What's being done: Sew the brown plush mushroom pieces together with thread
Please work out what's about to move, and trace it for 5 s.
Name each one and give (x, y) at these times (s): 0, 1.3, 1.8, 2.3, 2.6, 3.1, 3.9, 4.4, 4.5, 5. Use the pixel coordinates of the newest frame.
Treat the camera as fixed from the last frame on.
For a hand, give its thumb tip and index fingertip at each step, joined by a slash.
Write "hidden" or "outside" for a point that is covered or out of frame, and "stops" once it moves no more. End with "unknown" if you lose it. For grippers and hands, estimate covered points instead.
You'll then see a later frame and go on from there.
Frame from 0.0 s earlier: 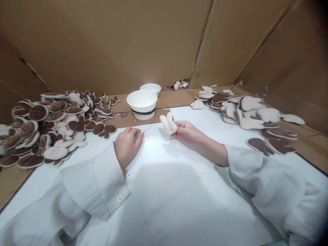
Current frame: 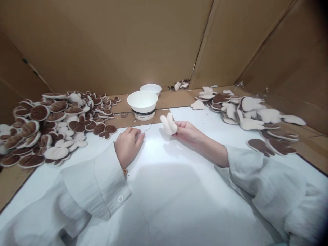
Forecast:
brown and white plush bunny-shaped piece: (168, 125) (152, 134) (145, 140) (144, 148) (142, 147) (149, 132) (144, 146) (151, 139) (149, 137) (148, 137)
white paper bowl wound with black thread: (142, 105) (142, 105) (142, 105) (142, 105) (142, 105) (140, 115) (140, 118) stops
left hand: (143, 134)/(142, 134) (141, 145)/(143, 148) (140, 143)/(143, 146) (141, 139)/(142, 142) (143, 139)/(141, 142) (147, 144)/(148, 147) (144, 137)/(141, 140) (146, 144)/(146, 147) (147, 148)/(149, 150) (153, 142)/(150, 141)
right hand: (170, 129)/(170, 131) (156, 133)/(154, 137) (152, 138)/(151, 143) (147, 145)/(153, 146) (148, 149)/(148, 145) (152, 132)/(155, 133) (149, 149)/(150, 145) (151, 140)/(153, 140) (152, 137)/(154, 139) (153, 135)/(153, 138)

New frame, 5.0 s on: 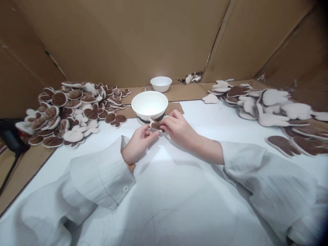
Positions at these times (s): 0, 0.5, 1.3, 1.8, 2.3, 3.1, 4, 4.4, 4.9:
brown and white plush bunny-shaped piece: (156, 126) (157, 126) (158, 127) (160, 126) (157, 135) (165, 124) (164, 136) (165, 130) (164, 127)
white paper bowl wound with black thread: (150, 107) (150, 107) (150, 107) (150, 107) (150, 107) (146, 109) (144, 109) stops
left hand: (161, 132)/(159, 131) (160, 130)/(158, 134) (158, 130)/(158, 134) (158, 134)/(160, 136) (157, 129)/(159, 134) (164, 133)/(164, 139) (163, 130)/(162, 135) (163, 131)/(164, 135) (163, 129)/(163, 131)
right hand: (162, 124)/(161, 128) (163, 126)/(162, 129) (162, 127)/(163, 131) (165, 125)/(166, 130) (164, 134)/(166, 136) (173, 128)/(172, 128) (172, 140)/(168, 140) (173, 134)/(168, 132) (168, 132)/(168, 130)

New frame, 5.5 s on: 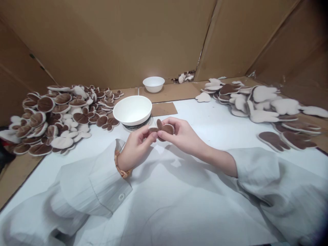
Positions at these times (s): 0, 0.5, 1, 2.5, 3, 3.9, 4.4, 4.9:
brown and white plush bunny-shaped piece: (163, 128) (163, 129) (167, 125) (159, 133) (168, 123) (164, 139) (162, 142) (170, 122)
left hand: (158, 134)/(156, 140) (157, 134)/(157, 140) (151, 136)/(153, 142) (158, 131)/(155, 136) (159, 137)/(160, 139) (155, 141)/(163, 137) (153, 135)/(160, 134) (161, 135)/(161, 137)
right hand: (159, 132)/(160, 131) (160, 129)/(163, 128) (163, 123)/(167, 122) (159, 138)/(157, 130) (164, 126)/(166, 121) (165, 144)/(163, 139) (162, 148)/(162, 139) (165, 127)/(171, 121)

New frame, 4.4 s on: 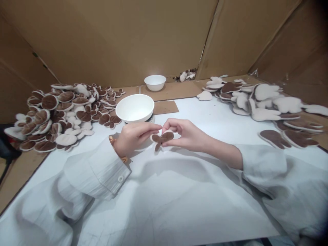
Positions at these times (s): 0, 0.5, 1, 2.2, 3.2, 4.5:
brown and white plush bunny-shaped piece: (163, 139) (171, 120) (173, 119) (164, 132) (169, 124) (172, 121)
left hand: (155, 132)/(162, 132) (163, 132)/(163, 135) (160, 137)/(161, 136) (157, 122)/(159, 126) (158, 124)/(158, 125) (160, 119)/(160, 111)
right hand: (164, 145)/(164, 136) (167, 124)/(173, 119) (167, 123)/(174, 118) (164, 139)/(164, 132) (167, 133)/(171, 123) (168, 125)/(172, 119)

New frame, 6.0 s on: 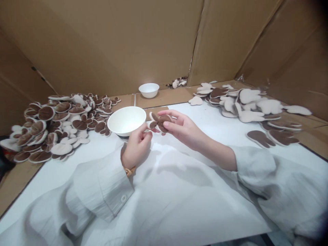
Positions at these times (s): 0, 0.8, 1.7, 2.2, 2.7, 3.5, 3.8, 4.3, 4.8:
brown and white plush bunny-shaped piece: (161, 122) (163, 132) (167, 125) (175, 118) (169, 127) (162, 132) (161, 133) (161, 134) (164, 137)
white paper bowl wound with black thread: (127, 122) (127, 122) (127, 122) (127, 123) (144, 108) stops
left hand: (152, 133)/(155, 133) (156, 133)/(157, 135) (149, 137)/(154, 141) (138, 143)/(141, 129) (141, 122)/(145, 114) (162, 134)/(160, 133) (161, 134)/(158, 132) (160, 135)/(157, 133) (161, 137)/(159, 135)
right hand: (163, 124)/(159, 115) (163, 135)/(164, 129) (170, 119)/(172, 119) (168, 126)/(168, 120) (163, 133)/(163, 134) (164, 136)/(168, 136) (167, 135)/(169, 136) (164, 139)/(164, 136) (169, 135)/(170, 137)

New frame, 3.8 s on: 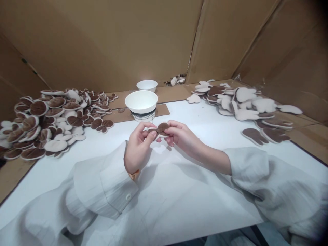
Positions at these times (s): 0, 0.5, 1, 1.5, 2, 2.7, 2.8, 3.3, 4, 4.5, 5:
brown and white plush bunny-shaped piece: (159, 130) (158, 132) (161, 134) (161, 135) (160, 133) (157, 129) (156, 129) (153, 135) (156, 142) stops
left hand: (158, 131)/(156, 129) (157, 132)/(155, 130) (158, 134)/(157, 132) (159, 133)/(156, 133) (157, 133)/(152, 133) (154, 131)/(151, 132) (154, 131)/(152, 134) (156, 139)/(158, 125) (158, 142)/(159, 135) (158, 140)/(155, 131) (157, 139)/(153, 131)
right hand: (164, 132)/(167, 133) (162, 136)/(161, 133) (167, 133)/(167, 134) (164, 126)/(167, 132) (164, 127)/(165, 126) (161, 134)/(170, 125) (162, 134)/(171, 125) (162, 139)/(162, 134) (161, 136)/(163, 131) (159, 138)/(158, 141) (160, 136)/(160, 141)

